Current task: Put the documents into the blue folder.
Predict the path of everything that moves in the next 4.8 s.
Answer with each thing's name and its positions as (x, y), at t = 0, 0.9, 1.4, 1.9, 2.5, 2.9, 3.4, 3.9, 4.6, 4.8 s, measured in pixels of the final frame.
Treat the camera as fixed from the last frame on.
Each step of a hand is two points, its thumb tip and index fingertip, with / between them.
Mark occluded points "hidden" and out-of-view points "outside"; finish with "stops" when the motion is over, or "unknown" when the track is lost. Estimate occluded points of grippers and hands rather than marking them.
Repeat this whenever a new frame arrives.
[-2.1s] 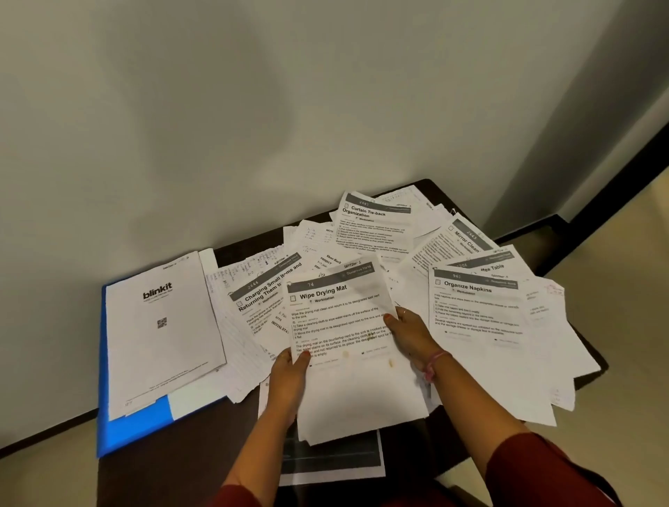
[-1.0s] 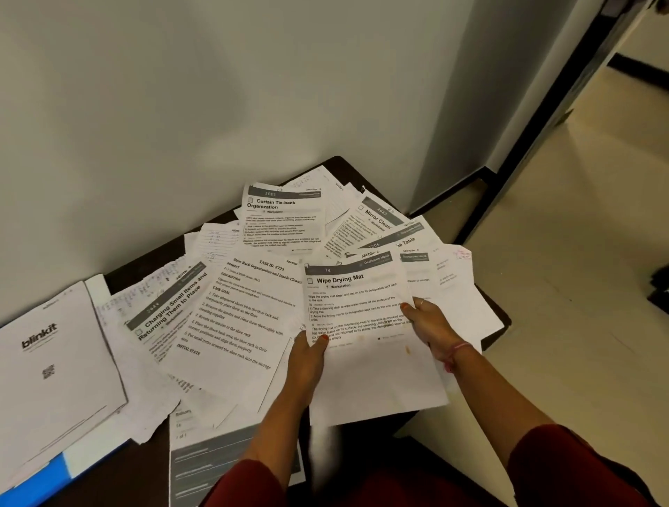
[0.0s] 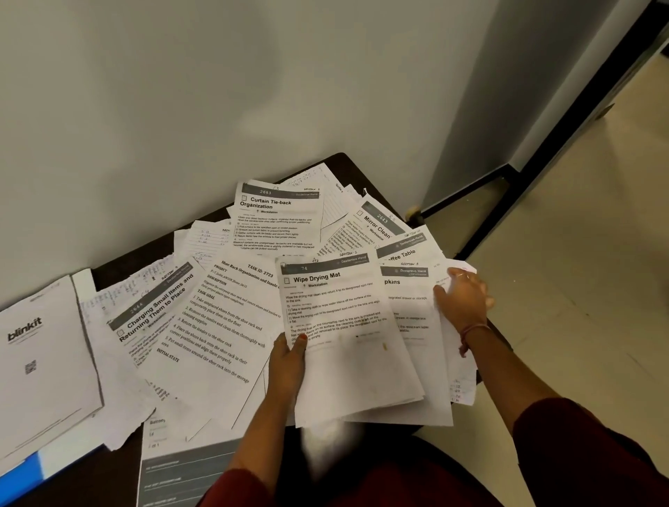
"Wipe Drying Mat" paper stack: (343, 335) (349, 330) (349, 327) (346, 322) (256, 353) (181, 405) (142, 467) (151, 461) (155, 454) (158, 457)
"Mirror Cleaning" sheet: (350, 240) (365, 248) (359, 238) (364, 186) (300, 153) (254, 264) (248, 364) (244, 386) hidden hidden
left hand: (301, 336)/(304, 329) (310, 338)/(311, 330) (313, 339)/(314, 330) (309, 338)/(311, 330) (226, 380)/(224, 363) (139, 448)/(140, 424) outside/(92, 491) (92, 506)/(92, 486) (109, 494)/(107, 474) (118, 491)/(119, 466)
right hand: (441, 286)/(451, 270) (421, 271)/(428, 257) (412, 242)/(407, 240) (420, 154)/(409, 156) (346, 113)/(341, 108) (266, 208)/(264, 228) (212, 315)/(214, 331) (183, 347)/(196, 356) (170, 349)/(177, 360) (171, 359)/(168, 370)

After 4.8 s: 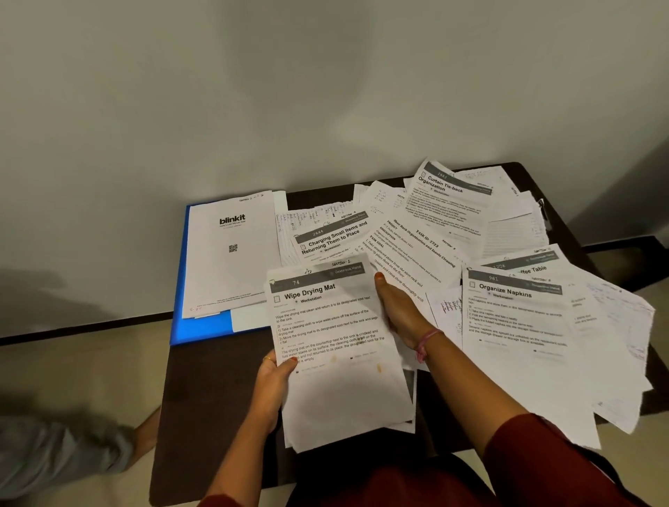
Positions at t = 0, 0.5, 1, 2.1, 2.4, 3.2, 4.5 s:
"Wipe Drying Mat" paper stack: (337, 348) (345, 353) (358, 350) (408, 295) (409, 295) (421, 285) (439, 328)
"Charging Small Items" sheet: (334, 246) (334, 246) (334, 246) (342, 269) (344, 261) (352, 139) (383, 332)
left hand: (295, 362)/(298, 344) (302, 358)/(302, 345) (312, 346)/(314, 337) (322, 266)/(300, 271) (328, 260)/(326, 266) (309, 130)/(308, 127) (368, 297)/(378, 306)
right hand: (379, 273)/(360, 284) (381, 313)/(373, 302) (396, 313)/(388, 306) (437, 268)/(429, 265) (436, 267)/(429, 266) (450, 257)/(441, 255) (463, 295)/(456, 291)

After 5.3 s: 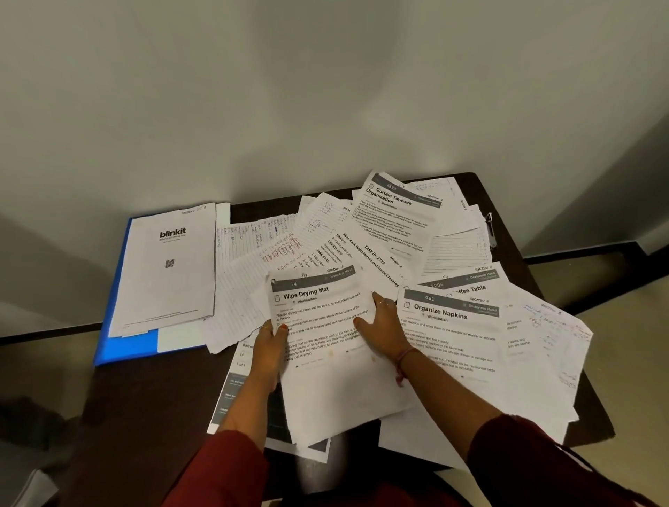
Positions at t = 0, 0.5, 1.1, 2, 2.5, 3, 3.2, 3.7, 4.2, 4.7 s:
"Wipe Drying Mat" paper stack: (332, 349) (325, 334) (373, 332) (448, 369) (449, 367) (437, 345) (420, 313) (379, 262) (361, 276) (362, 274)
left hand: (285, 327)/(289, 322) (278, 316)/(282, 308) (333, 323)/(336, 314) (410, 349)/(406, 341) (404, 351)/(401, 349) (410, 338)/(409, 330) (395, 307)/(391, 299) (352, 272)/(338, 259) (340, 286)/(316, 276) (344, 294)/(320, 280)
right hand: (355, 320)/(368, 295) (365, 313)/(359, 306) (415, 323)/(412, 313) (497, 367)/(502, 364) (495, 354)/(497, 351) (480, 327)/(475, 316) (469, 303)/(465, 289) (424, 254)/(429, 238) (405, 272)/(413, 246) (403, 285)/(410, 261)

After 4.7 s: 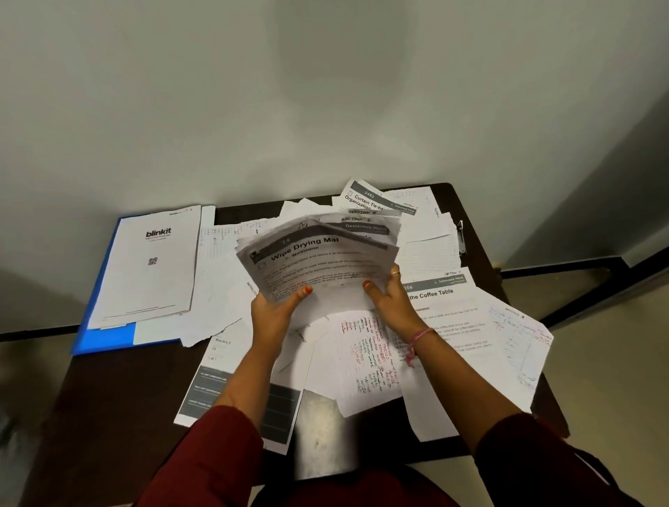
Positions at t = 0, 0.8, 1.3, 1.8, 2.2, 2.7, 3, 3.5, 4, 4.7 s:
"Wipe Drying Mat" paper stack: (326, 272) (322, 268) (311, 235) (276, 264) (248, 302) (169, 298) (144, 282) stops
left hand: (308, 290)/(287, 276) (308, 286)/(288, 274) (294, 257)/(278, 246) (255, 278)/(252, 269) (201, 327)/(209, 324) (120, 322)/(125, 318) (98, 306)/(101, 304) (96, 305)/(100, 306) (101, 300)/(92, 302) (185, 303)/(173, 287)
right hand: (365, 283)/(373, 261) (366, 279)/(371, 259) (358, 249)/(355, 236) (326, 266)/(326, 257) (292, 301)/(296, 290) (218, 300)/(217, 291) (189, 284)/(192, 275) (182, 282)/(190, 271) (181, 280)/(196, 271) (268, 291)/(264, 285)

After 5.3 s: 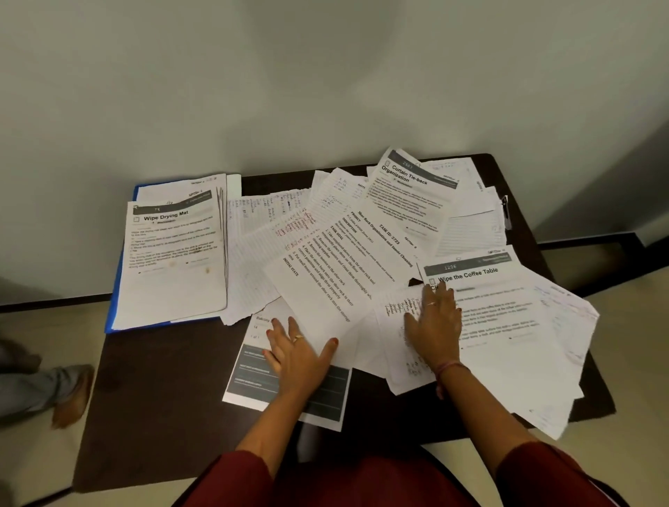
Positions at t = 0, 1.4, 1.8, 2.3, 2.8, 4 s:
"WS 14" sheet: (298, 350) (306, 360) (277, 350) (250, 391) (321, 330) (368, 287)
left hand: (333, 337)/(287, 317) (275, 359)/(257, 358) (247, 355)/(244, 367) (206, 410)/(205, 405) (279, 353)/(280, 345) (332, 263)/(330, 259)
right hand: (409, 313)/(429, 286) (407, 317)/(420, 293) (407, 317)/(420, 294) (405, 317)/(416, 296) (407, 301)/(402, 296) (440, 232)/(444, 226)

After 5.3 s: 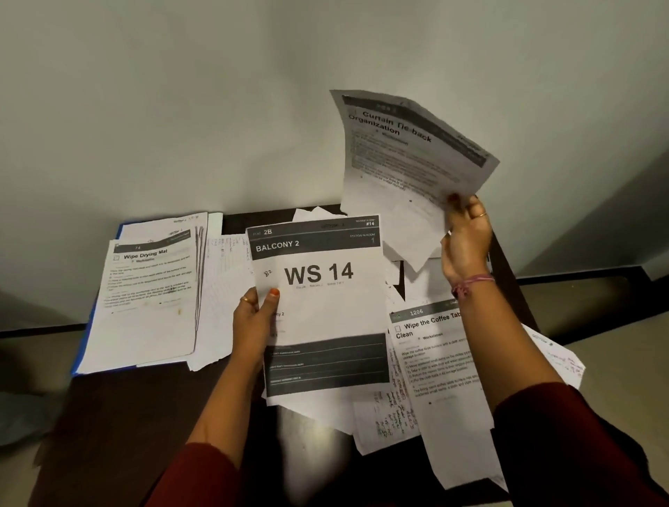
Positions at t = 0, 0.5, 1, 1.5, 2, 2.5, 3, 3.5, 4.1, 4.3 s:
"WS 14" sheet: (322, 305) (346, 328) (363, 362) (372, 371) (416, 394) (383, 389) (324, 324) (316, 312) (312, 307) (301, 298)
"Curtain Tie-back Organization" sheet: (410, 178) (392, 231) (375, 346) hidden hidden hidden hidden hidden hidden hidden
"Shoe Rack Organization" text sheet: (298, 307) (298, 307) (298, 307) (298, 307) (298, 307) (298, 307) hidden hidden (306, 300) (296, 293)
left hand: (275, 290)/(277, 282) (289, 303)/(290, 293) (308, 337)/(310, 327) (320, 345)/(319, 335) (368, 380)/(371, 371) (339, 370)/(338, 363) (303, 284)/(297, 276) (297, 262)/(297, 261) (298, 257)/(297, 255) (284, 243)/(284, 241)
right hand: (444, 199)/(450, 190) (442, 256)/(432, 249) (427, 325)/(419, 315) (436, 342)/(423, 333) (458, 369)/(464, 352) (430, 378)/(432, 364) (343, 353)/(348, 348) (327, 331)/(341, 324) (341, 328)/(345, 320) (333, 322)/(332, 312)

